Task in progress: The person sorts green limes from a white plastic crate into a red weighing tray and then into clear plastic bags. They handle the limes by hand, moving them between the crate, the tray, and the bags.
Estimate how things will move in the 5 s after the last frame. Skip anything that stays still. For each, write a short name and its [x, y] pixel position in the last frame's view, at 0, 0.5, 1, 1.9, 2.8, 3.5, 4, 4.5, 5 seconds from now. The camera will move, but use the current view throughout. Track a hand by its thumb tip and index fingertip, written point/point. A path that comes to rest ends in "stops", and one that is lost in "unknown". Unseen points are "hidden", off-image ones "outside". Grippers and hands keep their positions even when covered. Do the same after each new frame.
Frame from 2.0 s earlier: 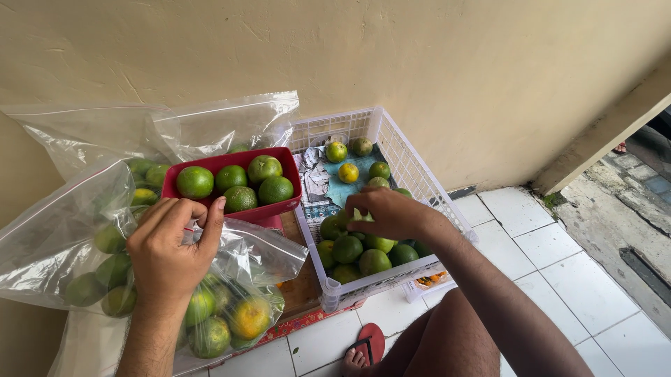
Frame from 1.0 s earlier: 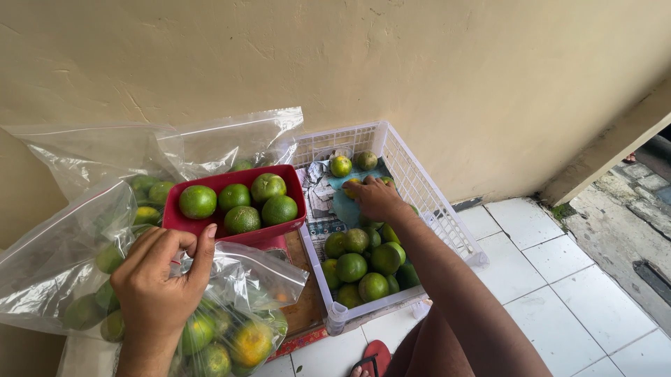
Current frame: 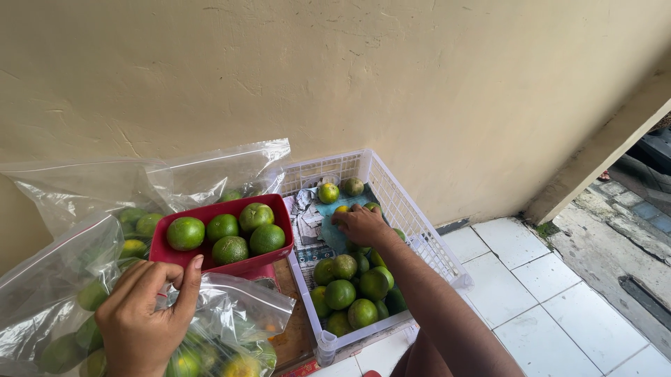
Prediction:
small yellow lime: [342, 214] [342, 213] [342, 214] [343, 212] [342, 212] [342, 212] [385, 231] [397, 241] hidden
clear zip bag of limes: [223, 337] [226, 335] [225, 336] [227, 327] [227, 324] [227, 322] [230, 327] [229, 326] [224, 323]
left hand: [192, 262]/[180, 289] [190, 261]/[179, 292] [190, 260]/[179, 289] [188, 264]/[179, 289] [187, 266]/[177, 293] [183, 266]/[172, 296] [187, 270]/[169, 304] [181, 268]/[169, 299] [178, 268]/[170, 299]
right hand: [340, 227]/[335, 222] [341, 227]/[336, 222] [340, 228]/[336, 222] [340, 227]/[335, 221] [339, 225]/[334, 220] [339, 226]/[334, 220] [376, 236]/[377, 235] [384, 265]/[387, 250] [382, 259]/[388, 245]

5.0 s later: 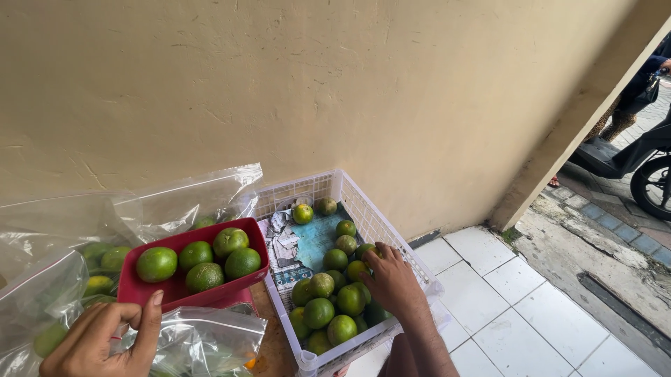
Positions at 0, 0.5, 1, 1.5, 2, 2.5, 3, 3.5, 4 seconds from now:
blotchy yellow-green lime: [302, 214] [302, 214] [302, 214] [302, 214] [302, 214] [303, 214] [325, 226] [382, 283] [385, 283]
clear zip bag of limes: [199, 355] [198, 357] [199, 354] [202, 365] outside [193, 367] stops
right hand: [362, 276]/[366, 261] [362, 272]/[367, 256] [362, 272]/[367, 257] [529, 241]/[447, 246] [322, 225]/[317, 224] [305, 228]/[296, 213] [325, 239]/[321, 224] [373, 289]/[377, 282] [373, 280]/[378, 275]

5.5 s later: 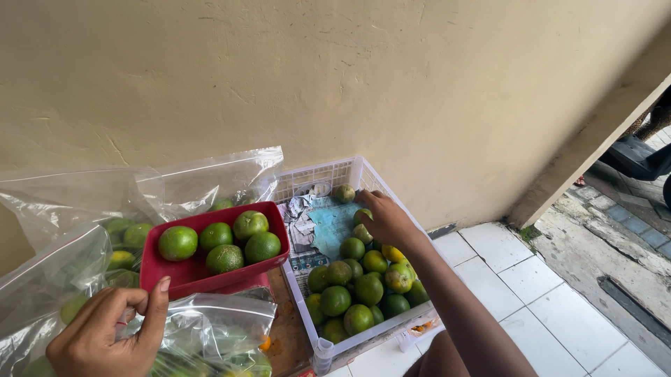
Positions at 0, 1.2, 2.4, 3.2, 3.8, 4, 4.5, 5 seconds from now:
dull brownish-green lime: [344, 194] [367, 230] [360, 256] stops
clear zip bag of limes: [210, 347] [205, 354] [199, 359] [191, 364] [182, 368] [170, 362] [191, 309] [329, 184]
left hand: [159, 287]/[148, 319] [159, 291]/[146, 320] [143, 301]/[128, 327] [156, 320]/[127, 332] [130, 320]/[140, 305] [96, 305]/[105, 288] [117, 189]/[114, 198] [330, 47]/[322, 51]
right hand: [362, 217]/[356, 199] [369, 244]/[359, 215] [279, 368]/[242, 303] [243, 299]/[238, 299] [217, 301]/[210, 290] [298, 270]/[296, 248] [347, 274]/[340, 272] [408, 294]/[420, 293]

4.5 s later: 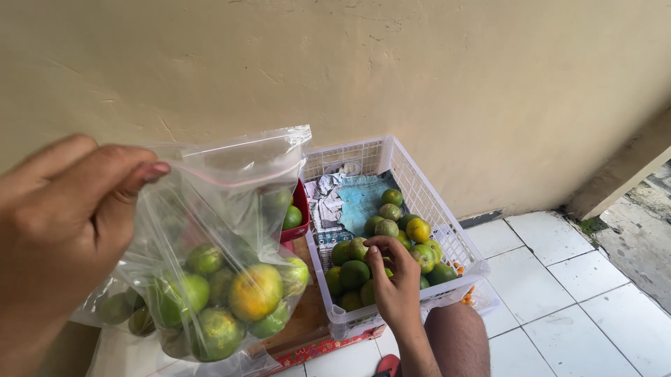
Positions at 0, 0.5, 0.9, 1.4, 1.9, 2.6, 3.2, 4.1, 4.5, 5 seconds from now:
clear zip bag of limes: [220, 267] [355, 154] [357, 146] [343, 170] [348, 184] stops
left hand: [152, 153]/[150, 161] [354, 8]/[347, 14] [379, 58]/[373, 61] [342, 109]/[340, 114] [299, 192]/[296, 172] [181, 347]/[176, 335] [190, 344]/[181, 336] [183, 344]/[171, 347] [248, 334]/[235, 363] [399, 282]/[397, 257]
right hand: [370, 249]/[364, 246] [433, 274]/[446, 274] [426, 276]/[439, 273] [423, 275]/[431, 270] [424, 272]/[429, 266] [418, 270]/[418, 262] [379, 265]/[375, 259] [451, 270]/[444, 262] [448, 279]/[429, 274] [459, 291]/[433, 286]

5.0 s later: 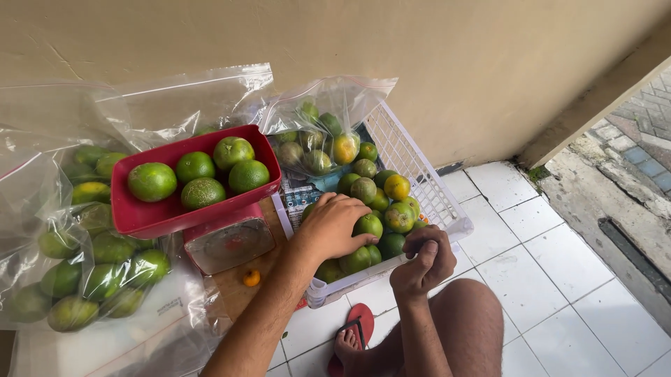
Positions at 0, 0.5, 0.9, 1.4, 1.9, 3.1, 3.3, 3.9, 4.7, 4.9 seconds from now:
dull brownish-green lime: [363, 190] [363, 190] [363, 190] [363, 190] [363, 190] [362, 193] [364, 183] [250, 147] stops
bright green lime: [368, 227] [354, 204] [147, 175] [153, 207] stops
left hand: [372, 237]/[368, 212] [358, 223]/[356, 183] [176, 196]/[144, 152] [178, 215]/[158, 188] [338, 246]/[337, 226] [363, 208]/[364, 178] [364, 203]/[363, 164] [262, 158]/[241, 129] [232, 339]/[224, 357] [231, 329]/[221, 351]
right hand: [435, 240]/[408, 238] [424, 245]/[407, 244] [422, 242]/[407, 242] [422, 238]/[405, 239] [419, 238]/[400, 237] [443, 237]/[416, 240] [440, 238]/[417, 237] [434, 234]/[414, 232] stops

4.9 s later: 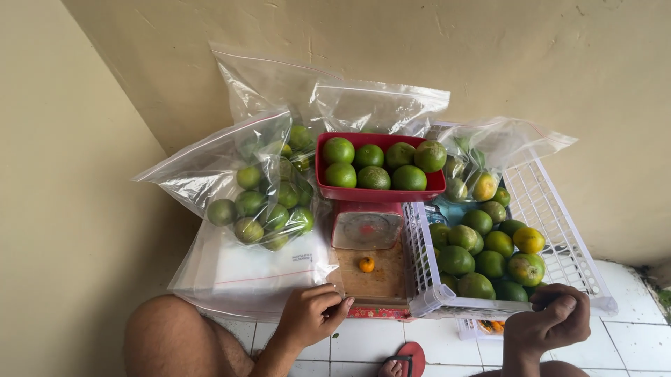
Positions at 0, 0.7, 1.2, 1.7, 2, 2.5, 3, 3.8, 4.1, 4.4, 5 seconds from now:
small yellow lime: [528, 240] [528, 240] [528, 240] [528, 240] [528, 240] [528, 240] [528, 240] [528, 240] [528, 240] [540, 228] hidden
olive-green lime: [493, 212] [493, 212] [493, 212] [493, 212] [493, 212] [493, 212] [498, 220] [512, 240] [509, 268] stops
left hand: [349, 300]/[334, 314] [332, 300]/[318, 315] [327, 301]/[313, 315] [327, 298]/[317, 310] [313, 284]/[308, 280] [303, 276]/[302, 271] [326, 294]/[325, 292] stops
right hand: [572, 300]/[549, 296] [577, 293]/[555, 289] [578, 295]/[556, 291] [581, 294]/[556, 291] [579, 299]/[558, 295] [512, 207]/[510, 191] [482, 206]/[494, 208] [499, 244]/[512, 235] [523, 281]/[529, 270] [544, 236]/[534, 228] [503, 222]/[513, 223]

